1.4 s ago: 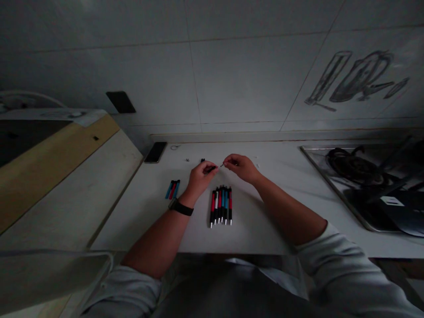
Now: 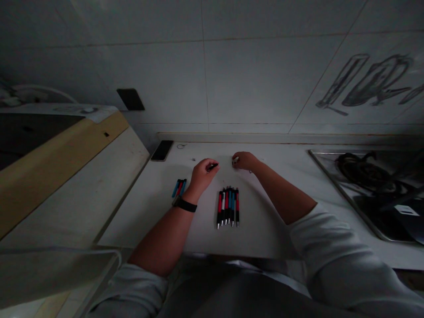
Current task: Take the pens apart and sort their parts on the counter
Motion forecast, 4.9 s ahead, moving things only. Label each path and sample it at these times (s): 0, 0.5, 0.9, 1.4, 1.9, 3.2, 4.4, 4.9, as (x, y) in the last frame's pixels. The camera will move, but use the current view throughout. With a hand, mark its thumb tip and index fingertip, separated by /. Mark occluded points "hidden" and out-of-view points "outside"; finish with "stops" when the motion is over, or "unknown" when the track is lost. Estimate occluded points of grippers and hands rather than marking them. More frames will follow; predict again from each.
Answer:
right hand: (234, 166)/(233, 160) (234, 165)/(232, 162) (230, 165)/(229, 163) (233, 165)/(232, 163) (234, 166)/(232, 163) (226, 182)/(223, 181) (267, 161)/(264, 156) (267, 161)/(265, 156)

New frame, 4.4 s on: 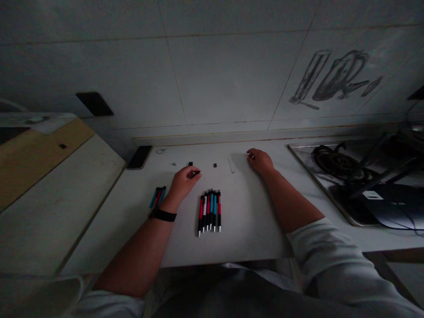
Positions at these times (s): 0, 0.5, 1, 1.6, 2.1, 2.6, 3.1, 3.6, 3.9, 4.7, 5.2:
black pen grip section: (194, 174) (194, 174) (194, 173) (195, 174) (202, 178) (207, 183) (213, 175) stops
left hand: (200, 175)/(200, 172) (200, 175)/(199, 172) (200, 175)/(199, 172) (200, 175)/(200, 172) (207, 180)/(207, 170) (210, 185)/(214, 178) (205, 178)/(206, 176) (205, 178)/(207, 180) (206, 177)/(207, 181) (206, 176)/(209, 179) (205, 175)/(206, 176)
right hand: (250, 159)/(247, 154) (250, 159)/(247, 154) (251, 158)/(247, 155) (253, 159)/(249, 155) (225, 170)/(224, 170) (212, 181)/(212, 183) (220, 171)/(221, 178) (219, 172)/(220, 180) (218, 175)/(219, 180) (218, 174)/(220, 182) (217, 176)/(217, 175)

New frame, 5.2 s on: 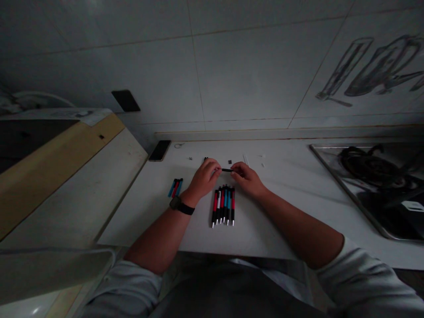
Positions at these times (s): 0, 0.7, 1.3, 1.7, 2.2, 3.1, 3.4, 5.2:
small silver pen tip: (219, 170) (220, 169) (191, 156) stops
left hand: (220, 171)/(221, 171) (221, 169)/(220, 171) (191, 155)/(193, 154) (192, 159)/(195, 159) (188, 159)/(194, 158) (190, 158)/(197, 152) (217, 174)/(229, 164) unknown

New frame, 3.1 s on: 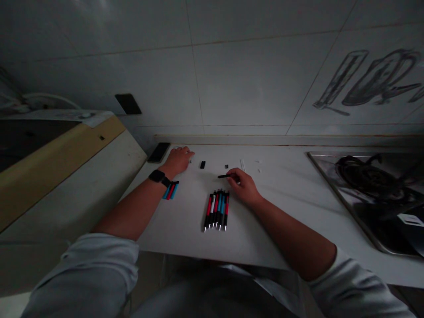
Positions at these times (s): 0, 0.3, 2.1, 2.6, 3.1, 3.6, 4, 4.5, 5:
black pen grip section: (223, 176) (224, 177) hidden hidden (205, 164) stops
red pen barrel: (227, 208) (227, 208) (227, 208) (226, 207) (235, 195) (224, 186) (224, 175) (224, 174) (224, 168)
black pen grip section: (226, 220) (226, 220) (226, 220) (225, 221) (244, 213) (240, 194) (236, 177) (238, 176) (239, 173)
left hand: (188, 160)/(195, 156) (213, 178)/(225, 168) unknown
right hand: (229, 178)/(227, 176) (227, 177)/(228, 177) (226, 180)/(225, 179) (228, 200)/(227, 201) (234, 196)/(233, 192) (228, 188)/(224, 176) (233, 178)/(230, 177) (233, 177)/(230, 176) (237, 172)/(236, 175)

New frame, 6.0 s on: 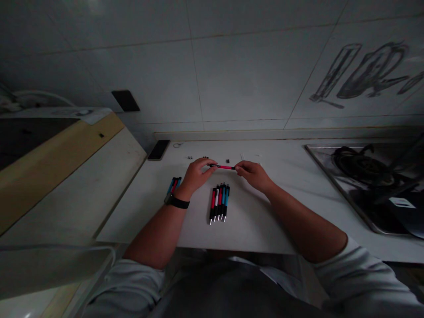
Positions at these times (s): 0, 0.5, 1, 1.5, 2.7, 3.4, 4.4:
red pen barrel: (224, 167) (224, 166) (223, 167) (223, 168) (215, 165) (204, 165) (182, 187)
black pen grip section: (237, 169) (239, 167) (236, 169) (235, 172) (247, 172) (243, 174) (242, 176)
left hand: (216, 167)/(217, 165) (216, 166)/(216, 165) (215, 166)/(216, 164) (216, 167)/(216, 166) (210, 162)/(208, 162) (203, 160)/(205, 157) (186, 180)/(187, 179)
right hand: (236, 168)/(235, 171) (235, 169)/(234, 168) (235, 169)/(235, 170) (234, 171)/(234, 175) (242, 172)/(241, 174) (241, 174)/(240, 176) (238, 176)/(238, 178)

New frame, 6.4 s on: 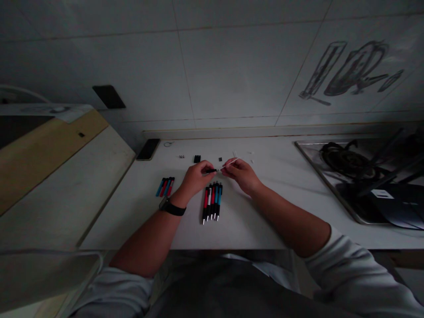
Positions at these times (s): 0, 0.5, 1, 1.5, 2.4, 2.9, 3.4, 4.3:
black pen grip section: (211, 171) (208, 168) (207, 168) (207, 168) (211, 168) (204, 163) stops
thin white ink refill: (229, 163) (244, 156) (239, 160) (236, 158) (234, 155) hidden hidden hidden
left hand: (215, 173)/(213, 170) (213, 171)/(212, 169) (212, 170)/(211, 168) (212, 171)/(210, 168) (216, 170)/(214, 169) (209, 165)/(207, 163) stops
right hand: (227, 165)/(228, 165) (245, 151)/(246, 144) (243, 157)/(242, 156) (240, 158)/(238, 158) (218, 169)/(218, 169) (228, 154)/(228, 155) (226, 159)/(229, 161) (226, 160)/(230, 163)

